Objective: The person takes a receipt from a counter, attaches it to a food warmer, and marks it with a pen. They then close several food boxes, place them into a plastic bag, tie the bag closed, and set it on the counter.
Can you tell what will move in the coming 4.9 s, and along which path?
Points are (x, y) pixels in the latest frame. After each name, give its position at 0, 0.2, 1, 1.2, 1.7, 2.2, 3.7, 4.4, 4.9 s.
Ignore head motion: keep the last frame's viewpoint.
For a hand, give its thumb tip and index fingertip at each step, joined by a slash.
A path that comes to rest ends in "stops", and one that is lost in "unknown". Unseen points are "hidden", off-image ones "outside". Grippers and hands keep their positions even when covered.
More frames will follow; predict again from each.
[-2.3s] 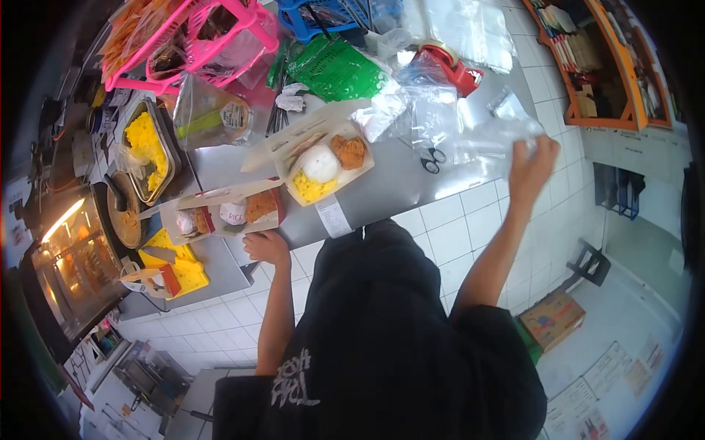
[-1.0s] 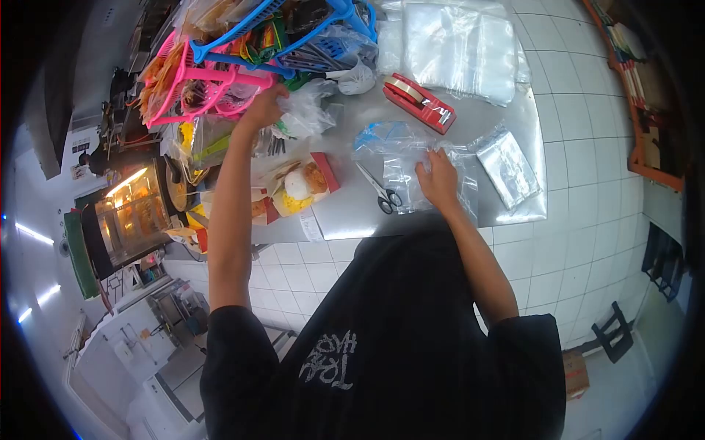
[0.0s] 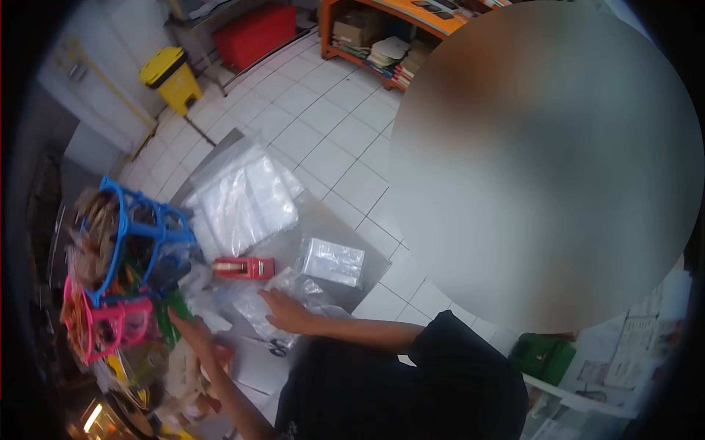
white paper receipt: (248, 396) (248, 396) (248, 396) (248, 396) (248, 396) (248, 396) (248, 396) (221, 412) (203, 411)
crumpled clear plastic bag: (278, 308) (255, 317) (273, 306) stops
left hand: (197, 313)/(170, 304) (245, 343)/(242, 333) (322, 423)/(325, 410) outside/(292, 428) outside outside outside (166, 437)/(175, 437) (177, 411)/(179, 408)
right hand: (268, 315)/(262, 292) (258, 328)/(243, 305) (236, 338)/(235, 328) (205, 408)/(209, 402) (187, 430)/(184, 426) (199, 433)/(199, 432) (201, 410)/(213, 414) (239, 407)/(247, 413) (177, 320)/(180, 314)

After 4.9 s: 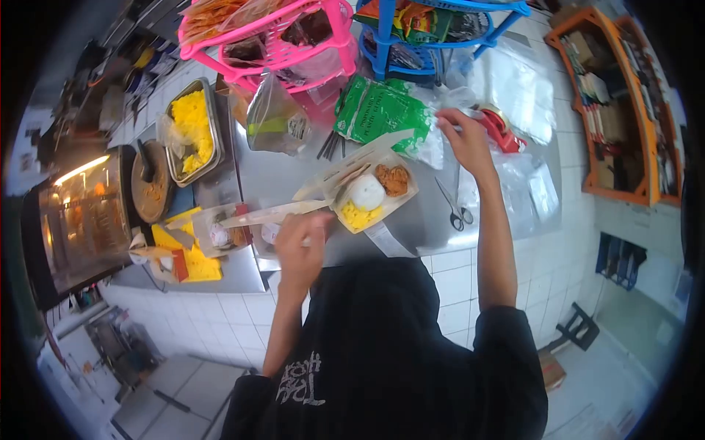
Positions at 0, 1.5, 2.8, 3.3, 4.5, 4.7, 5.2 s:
white paper receipt: (388, 242) (373, 253) (384, 257) stops
left hand: (322, 219)/(324, 216) (380, 254)/(362, 226) (384, 255)/(365, 227) (385, 250)/(371, 226) stops
right hand: (442, 116)/(441, 114) (384, 237)/(382, 232) (393, 234)/(389, 229) (391, 234)/(387, 229) (395, 233)/(396, 226) stops

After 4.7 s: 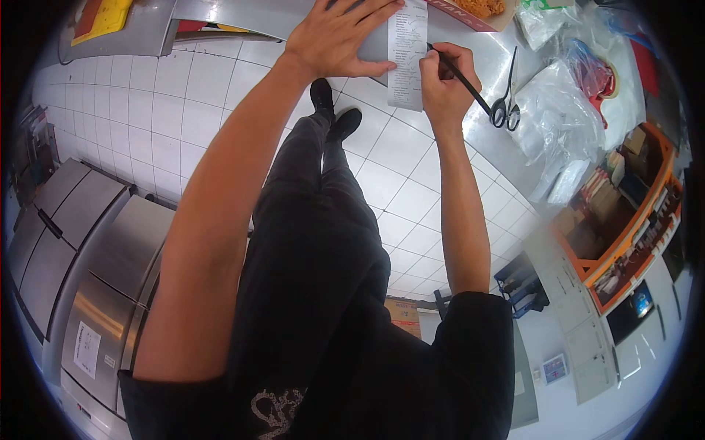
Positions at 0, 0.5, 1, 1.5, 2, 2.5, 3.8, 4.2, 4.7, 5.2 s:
white paper receipt: (408, 55) (405, 54) (404, 56) (407, 58) (408, 53) (408, 51) (405, 92) (407, 54) (409, 54) (410, 48)
left hand: (389, 64)/outside (388, 58)/(406, 5) (387, 58)/(415, 31) (389, 56)/(409, 18) (391, 59)/(406, 9) (390, 61)/(414, 31) (394, 61)/(416, 10) (389, 63)/(407, 4) (394, 59)/(417, 9) (390, 58)/(411, 6)

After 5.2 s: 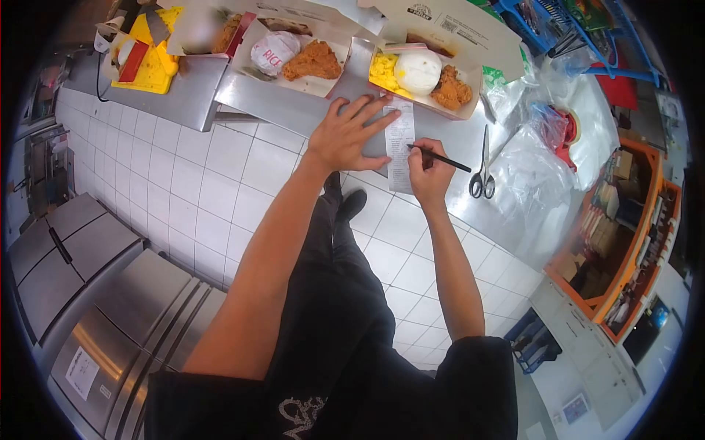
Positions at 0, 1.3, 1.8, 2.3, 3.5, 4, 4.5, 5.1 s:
black pen: (439, 157) (449, 176) (443, 173) (449, 175) (415, 144) (435, 144) (448, 181) (435, 183)
right hand: (413, 146)/(416, 142) (415, 162)/(419, 154) (410, 162)/(415, 153) (414, 163)/(418, 154) (432, 154)/(431, 142) (444, 168)/(445, 161) (417, 169)/(415, 162) (423, 166)/(418, 159)

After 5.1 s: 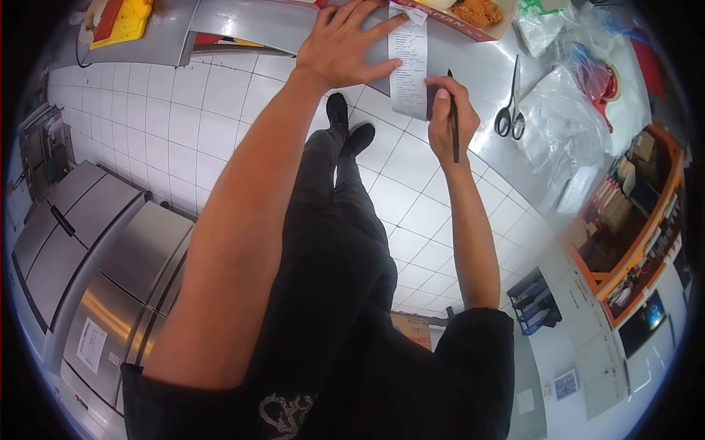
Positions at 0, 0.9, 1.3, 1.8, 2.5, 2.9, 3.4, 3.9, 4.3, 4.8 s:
meal box with chicken, rice and egg: (457, 14) (457, 14) (457, 14) outside (485, 22) (479, 24) (472, 22) (460, 21) (457, 23) (455, 31)
white paper receipt: (409, 63) (431, 78) (416, 78) stops
black pen: (453, 115) (436, 84) (444, 89) (454, 94) stops
left hand: (399, 59)/(410, 20) (394, 59)/(397, 13) (380, 57)/(387, 31) unknown
right hand: (442, 87)/(436, 78) (452, 74)/(461, 57) (454, 81)/(469, 70) outside (594, 28)/(592, 21) (544, 69)/(542, 30) (552, 49)/(545, 22) (548, 60)/(538, 27) (541, 66)/(532, 28) (525, 48)/(518, 38)

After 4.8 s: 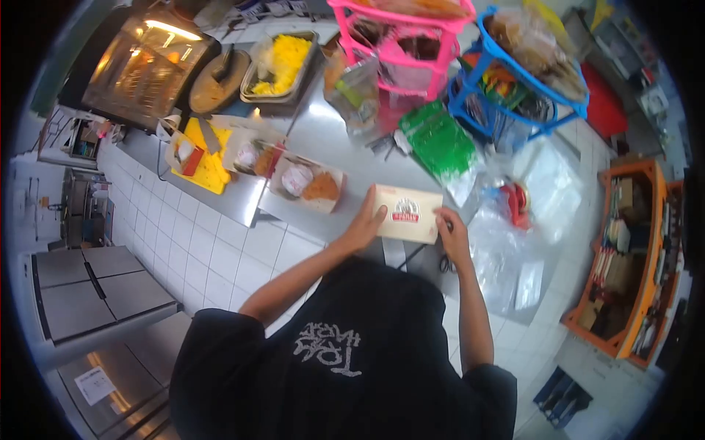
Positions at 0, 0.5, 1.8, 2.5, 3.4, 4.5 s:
meal box with chicken and wrapped rice: (307, 184) (307, 184) (307, 184) (338, 170) (340, 172) (342, 185)
left hand: (391, 217)/(377, 185) (397, 232)/(410, 192) (264, 150)/(261, 136) (293, 146)/(290, 132) (311, 172)/(298, 155) (328, 207)/(309, 164)
right hand: (439, 216)/(437, 209) (421, 236)/(414, 200) (340, 163)/(346, 154) (360, 130)/(348, 122) (358, 160)/(353, 147) (359, 171)/(350, 159)

